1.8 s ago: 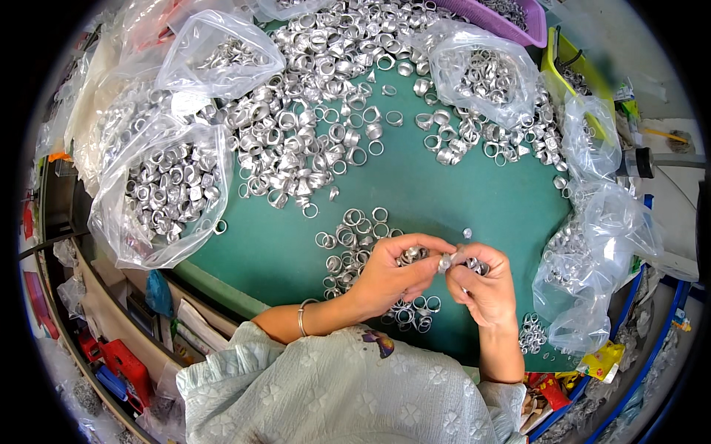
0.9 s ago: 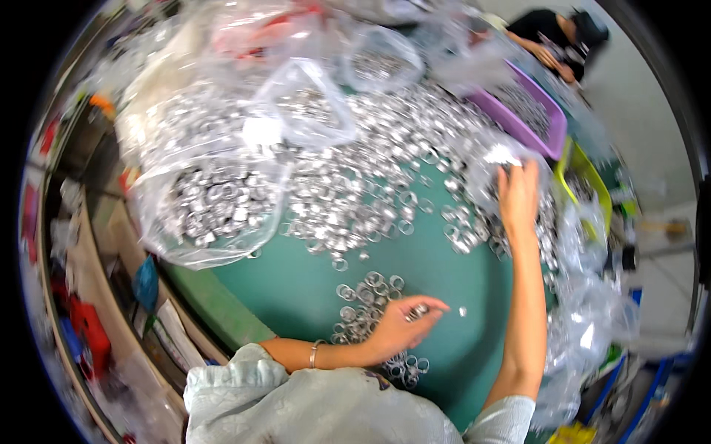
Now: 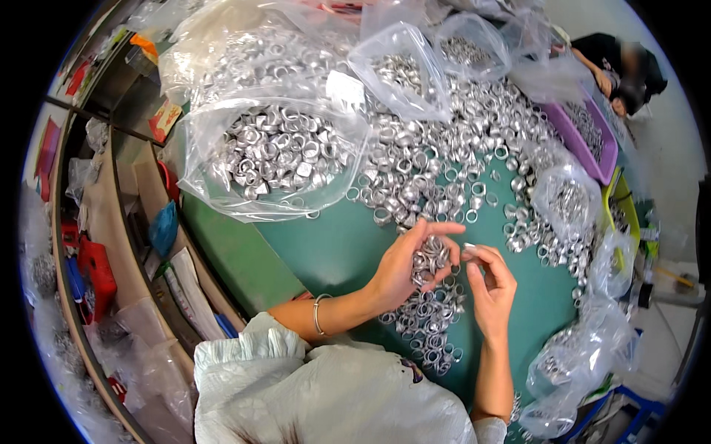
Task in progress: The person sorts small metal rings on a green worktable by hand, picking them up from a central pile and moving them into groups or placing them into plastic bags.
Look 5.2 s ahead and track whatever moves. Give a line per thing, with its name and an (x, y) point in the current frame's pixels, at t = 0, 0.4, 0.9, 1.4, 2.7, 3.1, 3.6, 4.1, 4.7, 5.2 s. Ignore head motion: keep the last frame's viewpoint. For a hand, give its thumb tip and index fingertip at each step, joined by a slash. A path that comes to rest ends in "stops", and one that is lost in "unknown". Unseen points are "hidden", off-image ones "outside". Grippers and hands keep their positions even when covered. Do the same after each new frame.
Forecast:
handful of silver rings: (430, 259) (437, 272) (444, 305) (444, 314) hidden hidden hidden hidden hidden hidden
silver ring: hidden hidden hidden hidden hidden (469, 311) (456, 363) (441, 361) hidden hidden
left hand: (430, 224)/(462, 232) (450, 264)/(467, 259) (447, 281)/(471, 286) (459, 323)/(480, 292) (488, 36)/(489, 36) (452, 307)/(468, 292) (442, 368)/(466, 350) (435, 367)/(453, 353) (456, 338)/(481, 319) (432, 336)/(445, 330)
right hand: (469, 266)/(470, 251) (460, 300)/(475, 275) (455, 311)/(461, 296) (463, 310)/(464, 301) (488, 329)/(490, 322) (471, 327)/(479, 316) (458, 354)/(453, 348) (443, 357)/(438, 347) (584, 299)/(581, 294) (466, 364)/(474, 352)

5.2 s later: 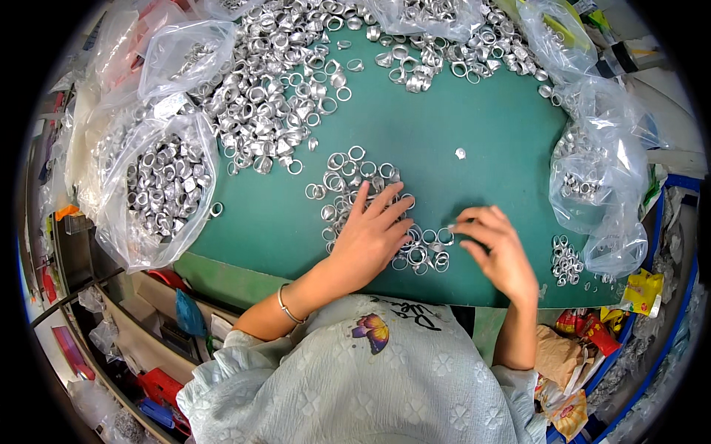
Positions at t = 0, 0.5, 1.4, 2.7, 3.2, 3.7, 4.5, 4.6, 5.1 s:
silver ring: (446, 236) (465, 237) (451, 276) (432, 290) hidden hidden hidden hidden hidden
few silver rings: hidden hidden (441, 275) hidden (401, 293) (383, 269) (398, 273) (400, 274) (410, 277)
silver ring: hidden hidden hidden hidden hidden (431, 261) (467, 281) (457, 276) hidden
silver ring: hidden hidden hidden hidden hidden hidden (441, 258) (443, 256) (442, 277)
left hand: (402, 236)/(409, 220) (428, 248)/(436, 234) (433, 268)/(445, 257) (420, 290)/(449, 266) (407, 265)/(421, 282) (413, 281)/(417, 249) (409, 277)/(417, 261) (408, 278)/(417, 260) (434, 291)/(442, 267)
right hand: (466, 243)/(462, 224) (466, 248)/(471, 242) (434, 286)/(448, 273) (412, 286)/(426, 275) (428, 289)/(433, 272) (432, 269)/(433, 264) (446, 270)/(458, 251) (442, 266)/(454, 251) (455, 272)/(448, 269)

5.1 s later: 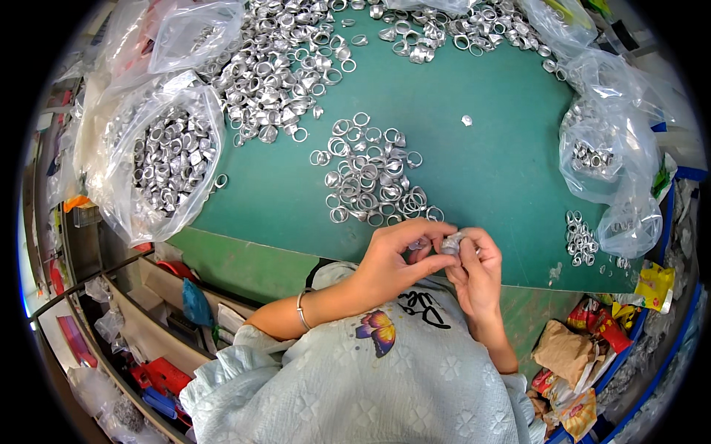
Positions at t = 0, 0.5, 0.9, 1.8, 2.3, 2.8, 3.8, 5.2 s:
few silver rings: (417, 244) (418, 247) (420, 250) hidden hidden hidden (414, 287) (429, 246)
silver ring: (451, 244) (447, 244) (448, 248) hidden hidden (431, 261) (449, 280) (484, 243)
left hand: (443, 260)/(451, 233) (434, 246)/(444, 228) (442, 257)/(453, 236) (453, 241)/(456, 229) (427, 250)/(425, 229) (431, 274)/(438, 248) (442, 304)/(444, 283) (457, 262)/(470, 225)
right hand: (465, 240)/(457, 237) (455, 242)/(460, 239) (450, 251)/(456, 249) (458, 222)/(463, 208) (435, 215)/(433, 198) (442, 255)/(442, 257) (451, 291)/(451, 288) (495, 232)/(487, 248)

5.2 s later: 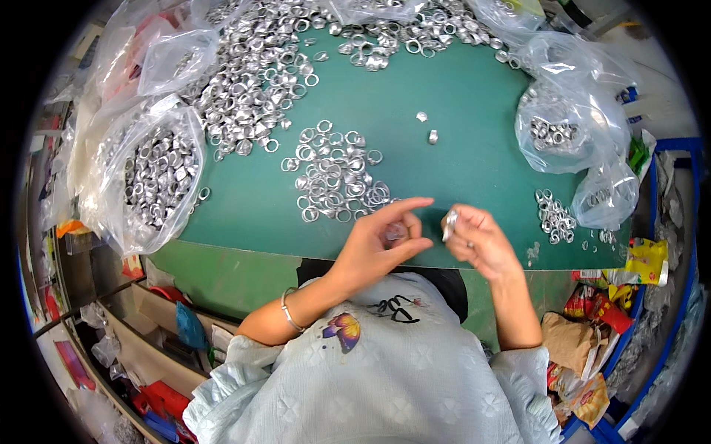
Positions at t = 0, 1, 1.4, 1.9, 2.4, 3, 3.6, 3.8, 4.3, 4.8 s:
few silver rings: (394, 233) (377, 216) (370, 210) (358, 226) (366, 226) (369, 233) (364, 237) (365, 237) (367, 238) (374, 235)
small bunch of silver rings: hidden hidden hidden (401, 208) (412, 217) (400, 230) (425, 240) (425, 241) (413, 234) (401, 227)
left hand: (423, 246)/(431, 209) (389, 200)/(403, 195) (373, 209)/(389, 191) (372, 231)/(381, 206) (395, 242)/(396, 207) (400, 250)/(399, 218) (387, 238)/(389, 227) (387, 240)/(391, 229) (389, 244)/(393, 231) (390, 248)/(397, 207)
right hand: (458, 213)/(453, 231) (525, 131)/(539, 125) (484, 167)/(466, 177) (409, 216)/(417, 202) (418, 220)/(409, 221) (406, 237)/(398, 235) (452, 200)/(409, 203) (452, 201)/(408, 202) (415, 227)/(402, 219) (416, 223)/(411, 226)

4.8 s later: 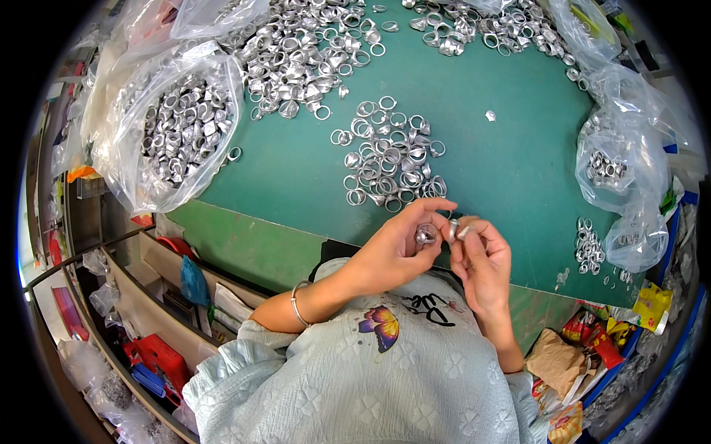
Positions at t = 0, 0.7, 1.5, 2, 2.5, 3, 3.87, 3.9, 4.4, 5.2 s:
few silver rings: (425, 234) (448, 223) (406, 223) (428, 234) (435, 245) (437, 234) (417, 222) (416, 221) (429, 220) (447, 220)
small bunch of silver rings: (454, 231) (474, 256) (480, 253) (484, 252) (483, 256) (485, 255) (480, 245) (479, 245) (472, 243) hidden
left hand: (440, 252)/(454, 209) (448, 235)/(471, 192) (400, 204)/(422, 207) (448, 269)/(462, 220) (450, 274)/(458, 196) (436, 220)/(460, 212) (420, 219)/(442, 195) (419, 219)/(441, 194) (418, 225)/(446, 187) (446, 194)/(481, 173)
right hand: (470, 231)/(464, 232) (490, 215)/(473, 207) (470, 237)/(477, 220) (462, 247)/(459, 246) (463, 252)/(459, 250) (453, 250)/(453, 243) (513, 210)/(478, 200) (512, 211)/(476, 200) (506, 212)/(474, 197) (492, 229)/(493, 206)

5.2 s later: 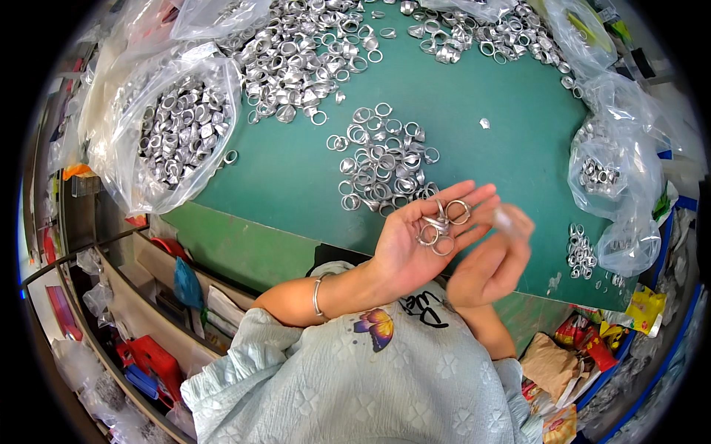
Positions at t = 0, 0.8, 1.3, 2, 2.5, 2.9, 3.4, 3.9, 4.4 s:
few silver rings: (440, 225) (420, 237) (374, 238) (381, 248) (385, 254) (390, 248) (404, 260) (383, 263) hidden
silver ring: (505, 222) (499, 228) (482, 242) (445, 248) (485, 236) (458, 227) (451, 251) (470, 254) (452, 239)
left hand: (439, 201)/(474, 180) (426, 221)/(442, 202) (380, 231)/(397, 226) (427, 252)/(435, 239) (412, 250)/(418, 231) (423, 251)/(427, 211) (441, 272)/(450, 231) (409, 263)/(426, 253) (403, 235)/(412, 230)
right hand: (484, 235)/(485, 213) (480, 243)/(505, 221) (491, 238)/(482, 229) (433, 262)/(446, 241) (479, 231)/(476, 215) (454, 216)/(446, 225) (440, 240)/(429, 252) (440, 254)/(441, 244) (431, 230)/(440, 226)

